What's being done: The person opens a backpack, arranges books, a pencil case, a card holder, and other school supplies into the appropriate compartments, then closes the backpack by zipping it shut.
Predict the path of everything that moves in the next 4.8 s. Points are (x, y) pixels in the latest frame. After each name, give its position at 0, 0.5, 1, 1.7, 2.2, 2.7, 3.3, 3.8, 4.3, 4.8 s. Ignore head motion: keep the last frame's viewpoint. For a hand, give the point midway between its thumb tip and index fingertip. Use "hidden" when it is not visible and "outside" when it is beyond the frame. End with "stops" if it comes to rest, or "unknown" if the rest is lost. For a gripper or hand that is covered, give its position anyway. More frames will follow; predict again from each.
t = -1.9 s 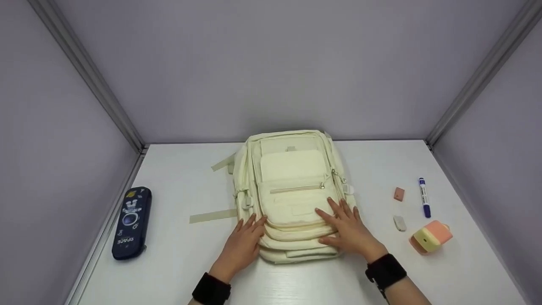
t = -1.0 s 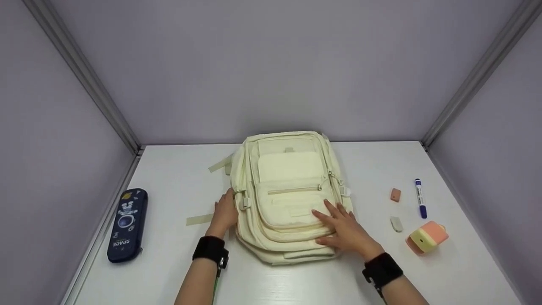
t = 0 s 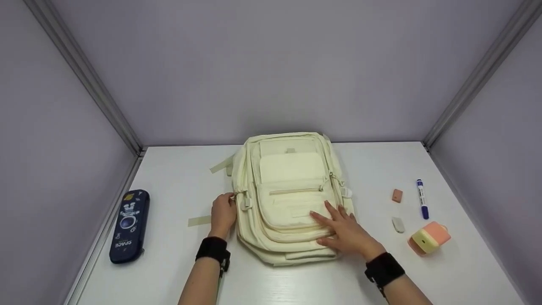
left hand: (237, 195) (238, 197) (238, 209) (239, 235) (252, 245) (273, 252) (268, 246) (265, 243) (271, 250) (263, 235)

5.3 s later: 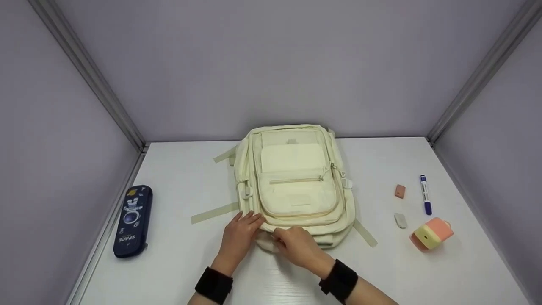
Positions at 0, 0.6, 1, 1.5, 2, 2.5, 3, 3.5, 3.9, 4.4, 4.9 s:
left hand: (264, 221) (265, 219) (265, 216) (263, 216) (262, 218) (280, 224) (304, 225) (302, 231) (302, 236) stops
right hand: (276, 240) (296, 235) (310, 234) (334, 232) (362, 221) (360, 223) (358, 220) (361, 208) (360, 199) (354, 184) (352, 181)

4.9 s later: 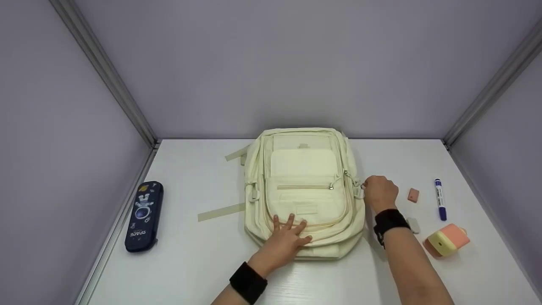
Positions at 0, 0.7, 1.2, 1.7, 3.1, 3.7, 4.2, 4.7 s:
left hand: (309, 240) (310, 240) (302, 224) (295, 211) unknown
right hand: (364, 184) (363, 187) (363, 177) (349, 170) (352, 180) (356, 192) (358, 206) (360, 219)

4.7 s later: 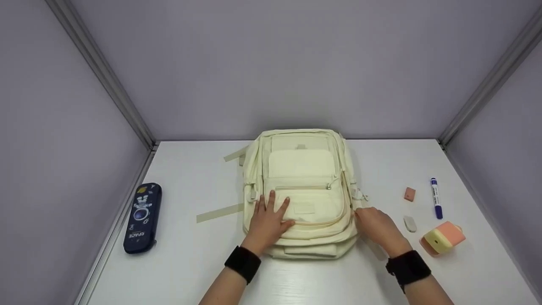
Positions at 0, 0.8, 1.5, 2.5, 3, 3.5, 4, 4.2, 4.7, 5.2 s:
right hand: (358, 218) (354, 225) (352, 223) (315, 235) (315, 233) (322, 218) (324, 219) stops

